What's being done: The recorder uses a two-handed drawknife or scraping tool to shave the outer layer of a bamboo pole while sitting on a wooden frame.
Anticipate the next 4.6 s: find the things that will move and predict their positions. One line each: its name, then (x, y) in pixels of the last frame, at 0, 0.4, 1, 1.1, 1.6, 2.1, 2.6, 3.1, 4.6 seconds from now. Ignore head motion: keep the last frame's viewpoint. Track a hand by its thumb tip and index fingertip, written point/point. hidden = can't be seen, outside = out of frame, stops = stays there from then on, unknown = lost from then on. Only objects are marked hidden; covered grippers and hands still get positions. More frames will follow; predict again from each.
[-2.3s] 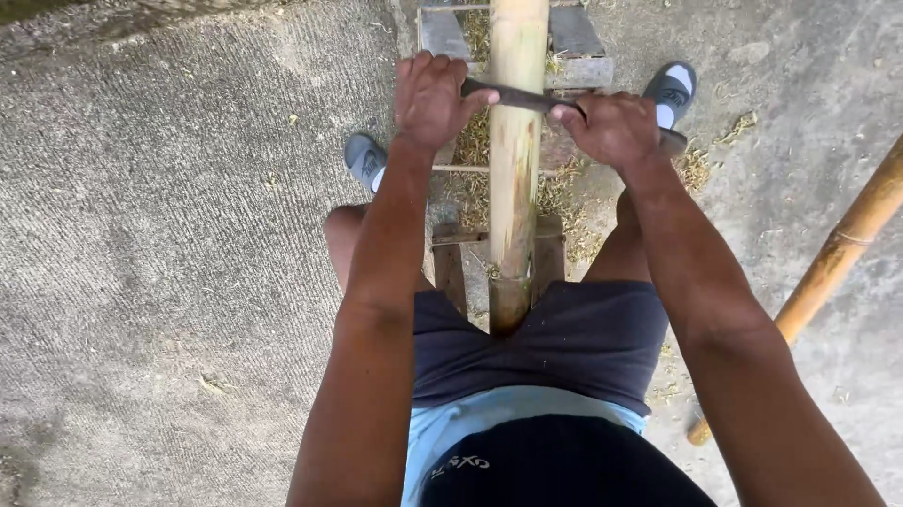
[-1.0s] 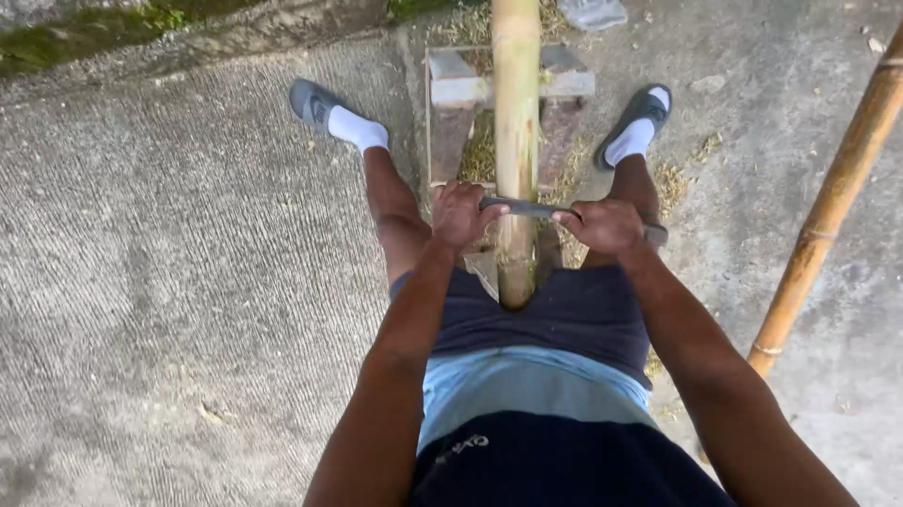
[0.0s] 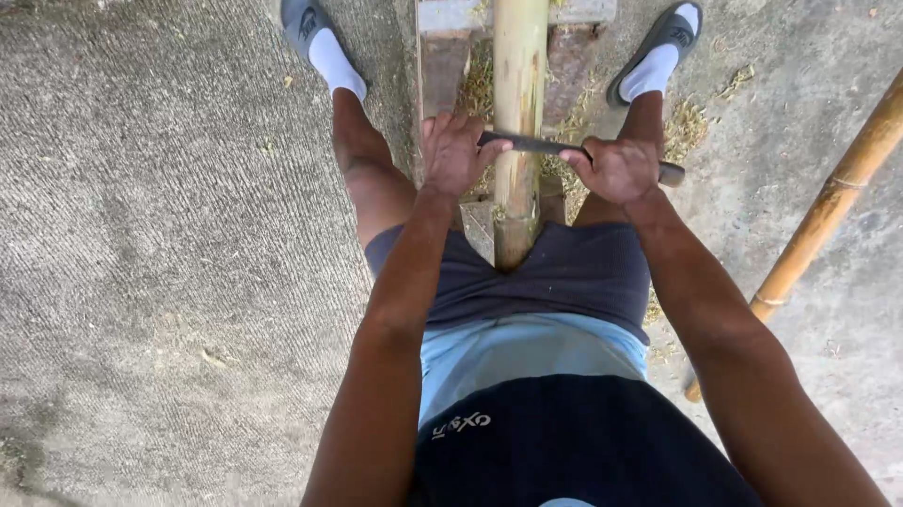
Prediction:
long dark knife with a metal-collared handle: (553, 148) (556, 205) (536, 86) (541, 73) (543, 121) (547, 215) (548, 104) (550, 81) (547, 85)
left hand: (512, 148)/(480, 136) (513, 203)/(486, 196) (509, 85)/(477, 73) (513, 74)/(482, 59) (517, 123)/(486, 111) (520, 212)/(496, 201) (524, 107)/(497, 93) (529, 83)/(505, 67) unknown
right hand: (561, 156)/(590, 160) (563, 213)/(593, 217) (542, 96)/(563, 104) (543, 86)/(568, 96) (544, 126)/(574, 136) (547, 221)/(574, 220) (547, 111)/(570, 124) (548, 90)/(577, 96) (548, 95)/(570, 92)

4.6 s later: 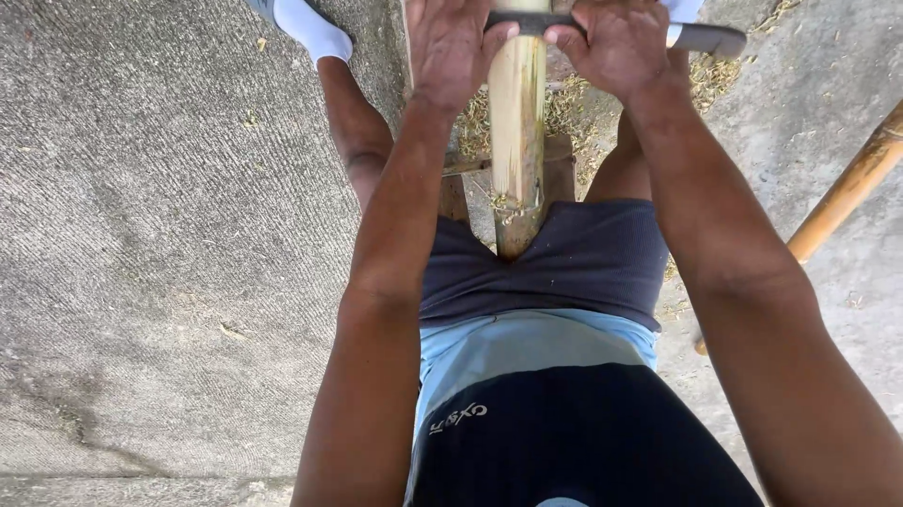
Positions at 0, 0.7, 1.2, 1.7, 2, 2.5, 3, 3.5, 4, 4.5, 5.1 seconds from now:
long dark knife with a metal-collared handle: (546, 23) (549, 162) (548, 129) (559, 18) (547, 92) (539, 184) (546, 26) (546, 89) (554, 188) (550, 102) (553, 177)
right hand: (547, 39)/(578, 28) (546, 170)/(577, 172) (544, 135)/(578, 140) (567, 34)/(587, 18) (544, 98)/(582, 111) (539, 193)/(566, 189) (551, 34)/(580, 42) (544, 96)/(581, 106) (554, 198)/(584, 200) (551, 111)/(581, 117) (550, 185)/(584, 184)

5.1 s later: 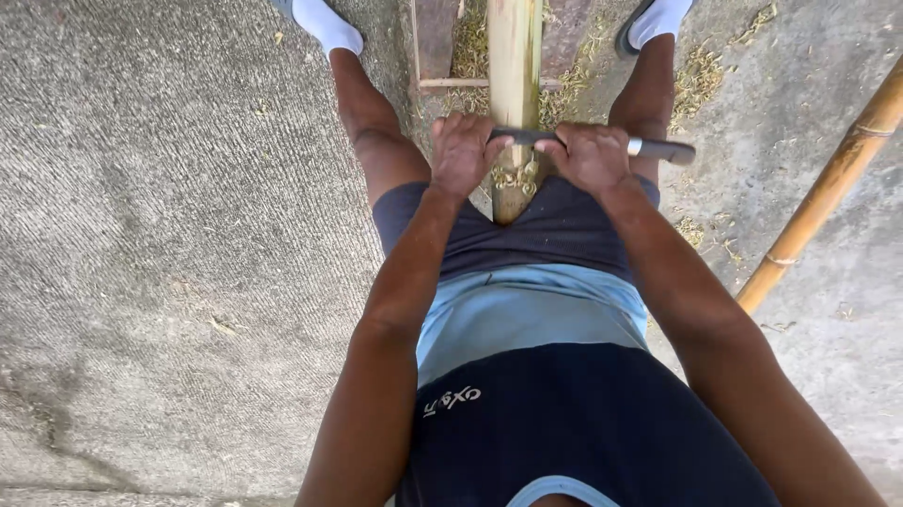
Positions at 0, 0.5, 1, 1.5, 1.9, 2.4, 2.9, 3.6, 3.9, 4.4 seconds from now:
long dark knife with a metal-collared handle: (538, 138) (549, 103) (549, 121) (549, 96) (548, 94) (543, 142) outside (540, 143) (543, 138) (552, 4)
left hand: (512, 141)/(489, 136) (526, 104)/(507, 92) (525, 127)/(504, 117) (528, 100)/(506, 94) (525, 98)/(502, 92) (518, 141)/(499, 136) (523, 5)/outside (515, 148)/(495, 143) (518, 137)/(498, 131) (530, 8)/outside
right hand: (535, 144)/(565, 148) (552, 111)/(582, 116) (554, 129)/(585, 133) (554, 103)/(582, 106) (551, 101)/(582, 105) (546, 145)/(573, 147) (548, 10)/(580, 24) (540, 151)/(567, 155) (543, 139)/(568, 142) (551, 17)/(583, 27)

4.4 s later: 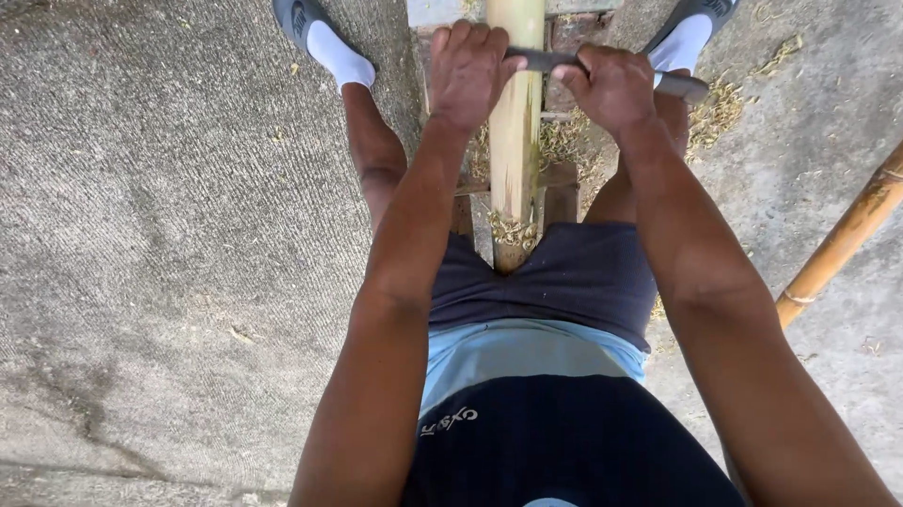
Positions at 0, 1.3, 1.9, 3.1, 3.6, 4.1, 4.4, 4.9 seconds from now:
long dark knife with a metal-collared handle: (552, 62) (534, 138) (544, 151) (538, 200) (549, 77) (548, 104) (543, 162) (548, 152)
left hand: (527, 68)/(501, 57) (507, 140)/(486, 133) (518, 152)/(497, 148) (510, 202)/(491, 193) (525, 76)/(500, 70) (523, 105)/(502, 97) (517, 166)/(495, 163) (518, 153)/(499, 147)
right hand: (551, 74)/(585, 81) (534, 146)/(567, 152) (544, 158)/(574, 163) (539, 205)/(559, 203) (549, 86)/(576, 98) (547, 113)/(571, 123) (542, 172)/(568, 176) (548, 158)/(569, 160)

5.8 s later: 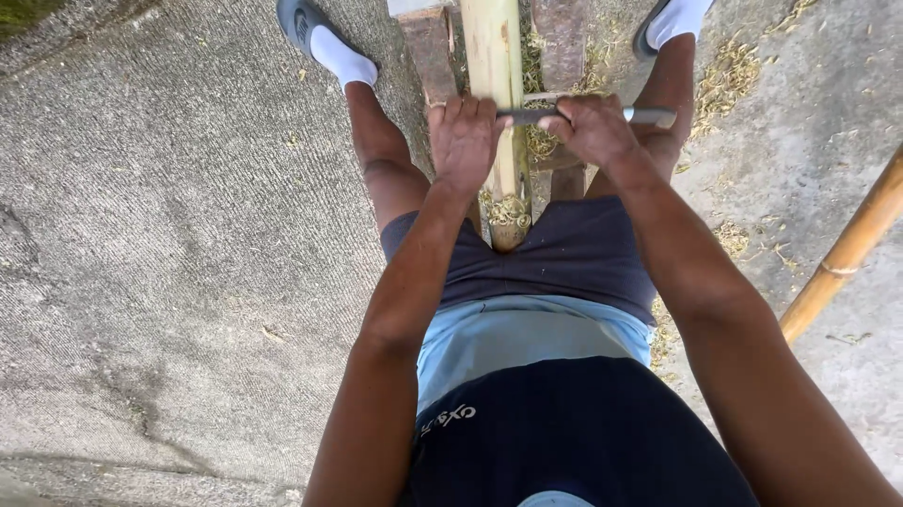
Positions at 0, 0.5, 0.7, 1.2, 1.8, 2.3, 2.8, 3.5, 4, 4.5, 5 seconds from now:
long dark knife with a metal-collared handle: (536, 115) (540, 180) (543, 112) (547, 90) (542, 126) (546, 126) (540, 150) (565, 159) (572, 133) (577, 126) (567, 115)
left hand: (510, 120)/(489, 119) (510, 182)/(490, 180) (515, 118)/(494, 116) (521, 87)/(502, 84) (502, 138)/(488, 125) (516, 113)/(499, 107) (512, 151)/(492, 147) (532, 162)/(515, 159) (541, 133)/(523, 124) (546, 122)/(529, 119) (539, 128)/(524, 119)
right hand: (537, 126)/(569, 133) (544, 184)/(561, 180) (547, 120)/(573, 126) (551, 99)/(577, 101) (552, 130)/(572, 125) (555, 123)/(583, 127) (548, 157)/(575, 156) (569, 166)/(601, 167) (577, 136)/(610, 136) stops

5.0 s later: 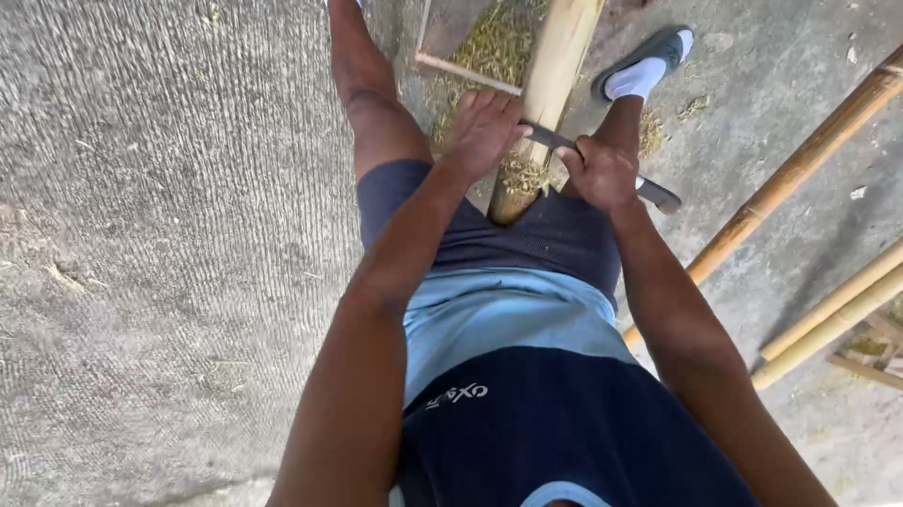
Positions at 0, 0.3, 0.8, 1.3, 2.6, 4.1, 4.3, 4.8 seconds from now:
long dark knife with a metal-collared handle: (556, 141) (548, 166) (547, 164) (562, 123) (553, 155) (546, 141) (551, 123) (557, 81)
left hand: (532, 141)/(518, 127) (521, 156)/(505, 140) (519, 155)/(504, 143) (532, 115)/(515, 103) (529, 148)/(514, 133) (519, 132)/(503, 121) (526, 118)/(510, 101) (535, 72)/(513, 61)
right hand: (557, 158)/(579, 169) (552, 170)/(574, 179) (551, 172)/(573, 176) (566, 131)/(590, 142) (559, 164)/(577, 176) (548, 148)/(568, 157) (549, 138)/(566, 150) (560, 87)/(575, 106)

